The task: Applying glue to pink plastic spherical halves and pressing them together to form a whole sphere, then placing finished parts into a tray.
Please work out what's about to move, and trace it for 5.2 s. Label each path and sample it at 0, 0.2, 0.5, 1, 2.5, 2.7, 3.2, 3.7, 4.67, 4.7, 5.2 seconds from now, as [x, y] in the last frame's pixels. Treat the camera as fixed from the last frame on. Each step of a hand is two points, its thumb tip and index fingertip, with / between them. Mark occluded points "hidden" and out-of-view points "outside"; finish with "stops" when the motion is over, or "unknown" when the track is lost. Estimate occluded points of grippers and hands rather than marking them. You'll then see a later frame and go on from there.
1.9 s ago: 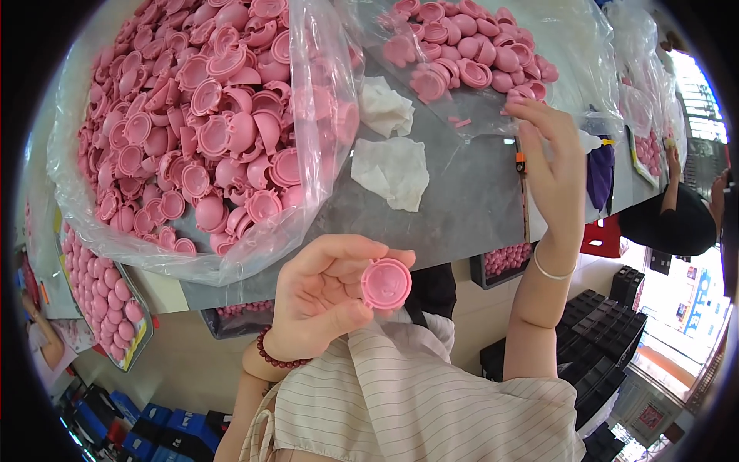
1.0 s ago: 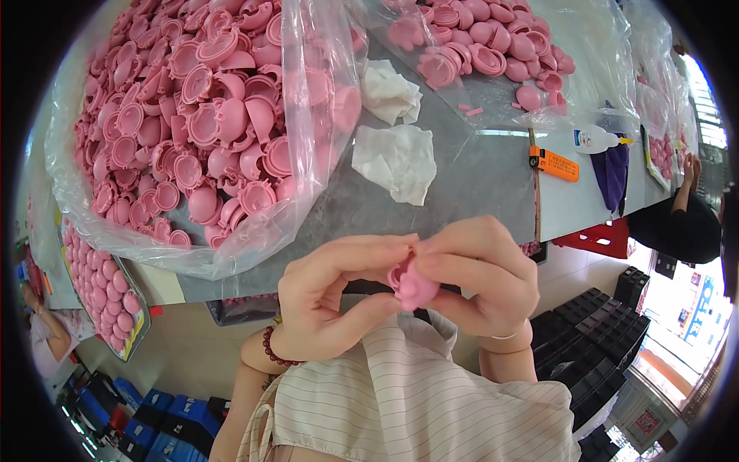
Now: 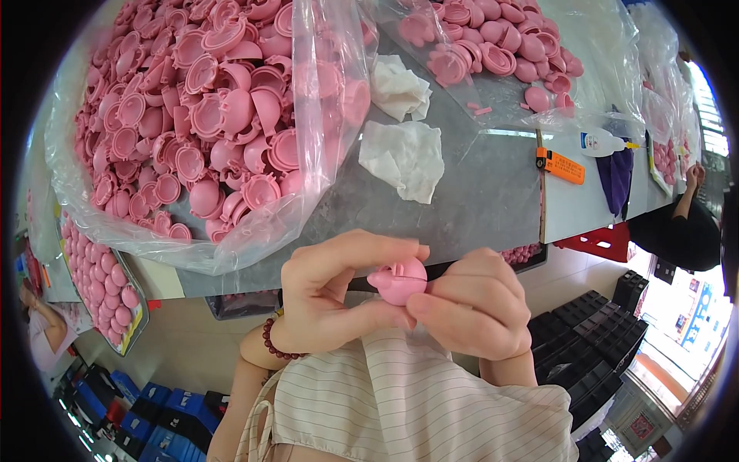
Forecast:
glue bottle with yellow nozzle: [602, 142] [602, 142] [602, 142] [599, 145] [514, 204] [514, 206] [508, 209] [513, 208] [553, 284] [559, 296] [514, 341]
pink plastic half shell: [401, 271] [395, 281] [391, 299] [384, 296] hidden hidden hidden hidden hidden hidden hidden
pink plastic half shell: [400, 289] [396, 295] [393, 312] [386, 311] hidden hidden hidden hidden hidden hidden hidden
pink plastic half shell: [151, 194] [151, 194] [151, 194] [151, 194] [151, 194] [151, 194] [152, 201] [133, 203] [405, 274] stops
left hand: [416, 337]/[413, 252] [405, 321]/[404, 255] [406, 344]/[400, 282] [396, 354]/[397, 283] [109, 235]/[94, 209] [114, 239]/[96, 216] [155, 198]/[150, 176] [142, 195]/[138, 184] [394, 310]/[409, 241] [392, 313]/[406, 242] [403, 321]/[394, 238]
right hand: [419, 297]/[425, 303] [478, 270]/[484, 272] [601, 217]/[619, 209] [585, 146]/[601, 136] [524, 204]/[504, 167] [522, 208]/[505, 167] [516, 211]/[500, 172] [519, 211]/[503, 168] [567, 334]/[568, 251] [572, 350]/[579, 268] [480, 412]/[491, 301]

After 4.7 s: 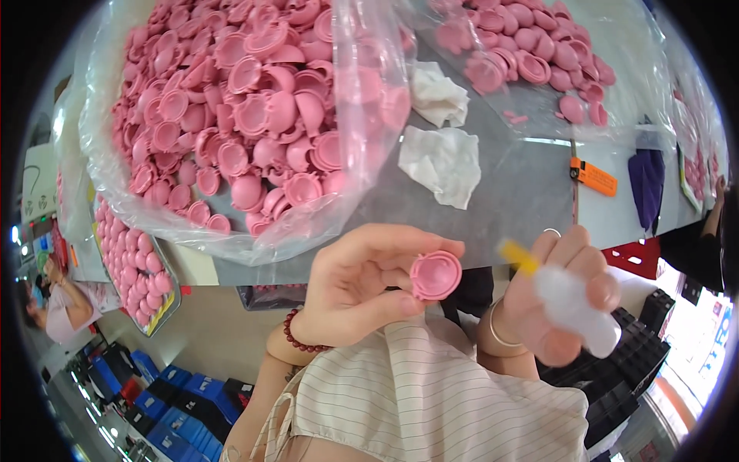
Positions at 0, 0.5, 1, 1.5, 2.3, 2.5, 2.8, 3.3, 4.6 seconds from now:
glue bottle with yellow nozzle: [572, 305] [526, 345] [533, 348] [524, 332] [531, 335] [516, 345] [649, 208] [636, 157] [636, 157]
pink plastic half shell: [435, 275] [435, 273] [435, 275] [433, 274] [417, 269] [417, 266] [425, 281] [415, 286] [433, 277]
pink plastic half shell: [572, 109] [572, 109] [572, 109] [572, 109] [572, 109] [572, 109] [572, 109] [572, 109] [454, 282]
left hand: [417, 311]/[435, 245] [426, 319]/[424, 241] [425, 319]/[425, 243] [415, 306]/[426, 242] [419, 311]/[397, 246] [410, 297]/[403, 244] [408, 317]/[418, 238] [399, 317]/[407, 245] [428, 306]/[433, 241]
right hand: [583, 361]/[596, 280] [488, 413]/[509, 305] [526, 423]/[520, 302] [503, 403]/[507, 287] [545, 403]/[532, 291] [496, 407]/[505, 303] [658, 215]/[670, 193] [657, 172]/[679, 179] [450, 287]/[471, 263]

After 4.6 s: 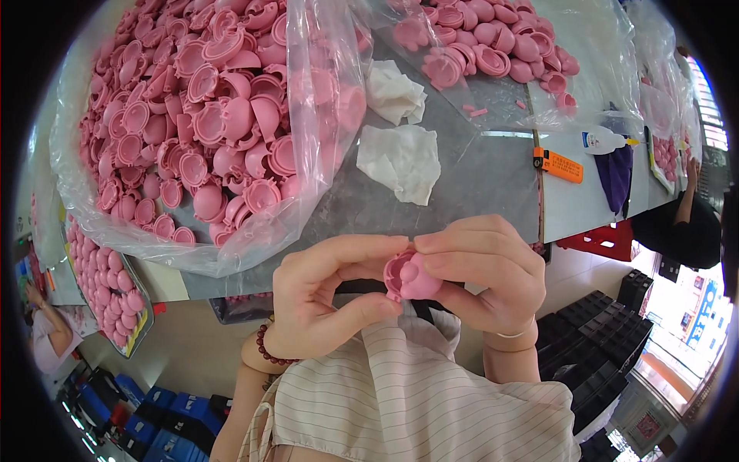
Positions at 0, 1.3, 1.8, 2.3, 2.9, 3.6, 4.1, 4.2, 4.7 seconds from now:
glue bottle with yellow nozzle: [603, 141] [603, 141] [603, 141] [603, 141] [603, 141] [603, 141] [617, 176] [616, 180] [608, 201]
pink plastic half shell: [398, 275] [405, 302] [400, 295] [408, 304] [407, 301] [372, 304] [108, 286] [112, 296] hidden
pink plastic half shell: [420, 278] [408, 283] [403, 284] [410, 294] [410, 291] [373, 293] [108, 281] [112, 290] hidden
left hand: [396, 305]/[396, 239] [410, 319]/[409, 229] [407, 327]/[408, 246] [417, 337]/[412, 260] [418, 346]/[411, 258] [390, 327]/[377, 266] [112, 277]/[102, 269] [114, 283]/[102, 276] [109, 278]/[94, 261]
right hand: [417, 284]/[436, 258] [409, 328]/[409, 268] [406, 315]/[396, 270] [429, 301]/[399, 282] [427, 301]/[398, 276] [597, 155]/[627, 152] [627, 181]/[621, 156] [628, 187]/[616, 156] [618, 210]/[608, 175]

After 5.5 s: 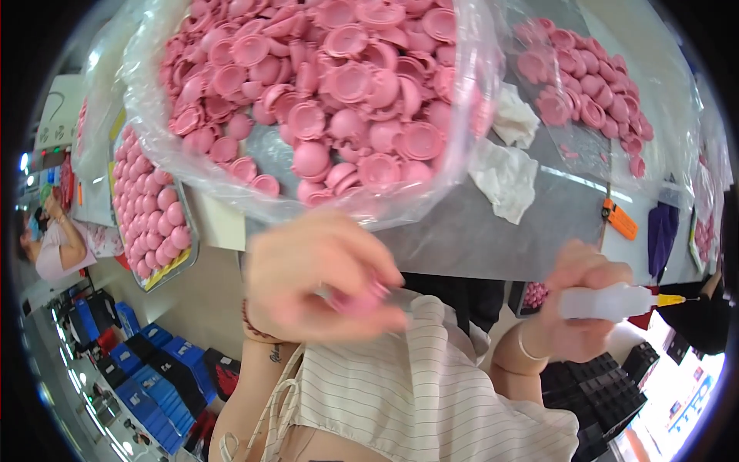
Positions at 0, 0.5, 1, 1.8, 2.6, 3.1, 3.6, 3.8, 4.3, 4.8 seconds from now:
glue bottle with yellow nozzle: [608, 303] [560, 297] [618, 311] [590, 333] [598, 321] [590, 333] [657, 205] stops
pink plastic half shell: [358, 298] [488, 285] [489, 270] [489, 272] [491, 276] [486, 266] [479, 273] [490, 281] [487, 284] [491, 279]
pink plastic half shell: [632, 143] [632, 143] [632, 143] [632, 143] [632, 143] [632, 143] [632, 143] [632, 143] [553, 228] [544, 248]
left hand: [386, 312]/[349, 291] [482, 310]/[488, 253] [461, 302]/[489, 234] [465, 299]/[488, 239] [471, 307]/[487, 249] [464, 292]/[478, 236] [454, 301]/[475, 232] [464, 308]/[487, 241] [460, 315]/[483, 246] [469, 303]/[490, 238]
right hand: [614, 339]/[592, 277] [535, 341]/[535, 282] [600, 392]/[632, 284] [559, 425]/[575, 308] [572, 405]/[592, 292] [566, 416]/[589, 322] [657, 211]/[677, 217] [646, 189]/[658, 171] [559, 236]/[567, 215] [527, 273]/[551, 236]

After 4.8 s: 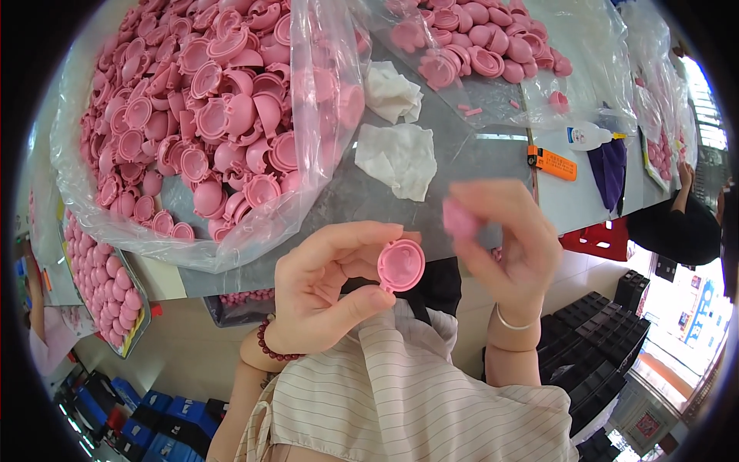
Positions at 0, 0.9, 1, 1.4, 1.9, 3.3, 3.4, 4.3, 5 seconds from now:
glue bottle with yellow nozzle: [588, 136] [588, 136] [588, 136] [588, 136] [615, 178] [495, 206] [496, 207] [523, 311] [509, 312]
pink plastic half shell: [401, 266] [400, 259] [396, 255] [392, 272] [377, 277] hidden hidden hidden hidden
pink plastic half shell: [460, 217] [396, 276] [395, 273] [393, 285] [379, 292] hidden hidden hidden hidden
pink plastic half shell: [163, 222] [163, 222] [163, 222] [163, 222] [163, 222] [155, 221] [155, 220] [394, 267] [402, 264]
left hand: [390, 296]/[391, 224] [411, 331]/[406, 239] [415, 315]/[399, 226] [405, 317]/[398, 260] [370, 351]/[383, 250] [163, 219]/[150, 210] [161, 221]/[151, 210] [381, 300]/[384, 236] [390, 299]/[393, 234]
right hand: [452, 248]/[465, 202] [419, 294]/[433, 305] [464, 289]/[477, 291] [612, 186]/[626, 179] [606, 170]/[607, 158] [525, 211]/[507, 167] [525, 213]/[506, 169] [555, 376]/[519, 268] [523, 391]/[497, 278]

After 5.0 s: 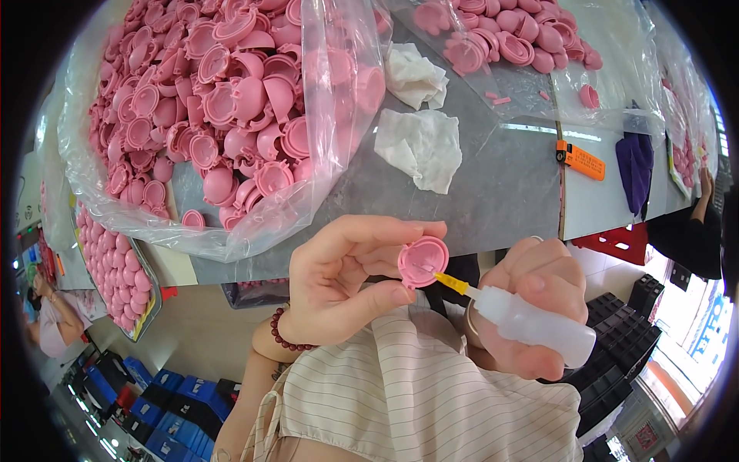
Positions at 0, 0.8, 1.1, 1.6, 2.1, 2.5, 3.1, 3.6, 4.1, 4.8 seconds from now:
glue bottle with yellow nozzle: [533, 323] [539, 312] [521, 328] [638, 156] [636, 152] [632, 146] [632, 146] [632, 146] [632, 146] [639, 155]
pink plastic half shell: [423, 261] [416, 258] [403, 248] [409, 263] [404, 258] [400, 258] [434, 254] [426, 253] [416, 244] [393, 279]
pink plastic half shell: [589, 97] [589, 97] [589, 97] [589, 97] [589, 97] [503, 189] [463, 267] [442, 253] [415, 265] [396, 295]
left hand: [407, 295]/[414, 228] [405, 292]/[404, 233] [394, 281]/[385, 226] [392, 296]/[404, 218] [391, 288]/[389, 219] [386, 292]/[384, 222] [420, 281]/[425, 228] [416, 269]/[423, 226] [438, 302]/[416, 209] [388, 341]/[407, 258]
right hand: [537, 402]/[523, 283] [534, 393]/[534, 265] [521, 403]/[512, 287] [639, 159]/[657, 160] [592, 102]/[605, 82] [494, 206]/[498, 167] [453, 281]/[472, 249] [438, 263]/[456, 244] [466, 276]/[474, 287] [621, 148]/[631, 147]

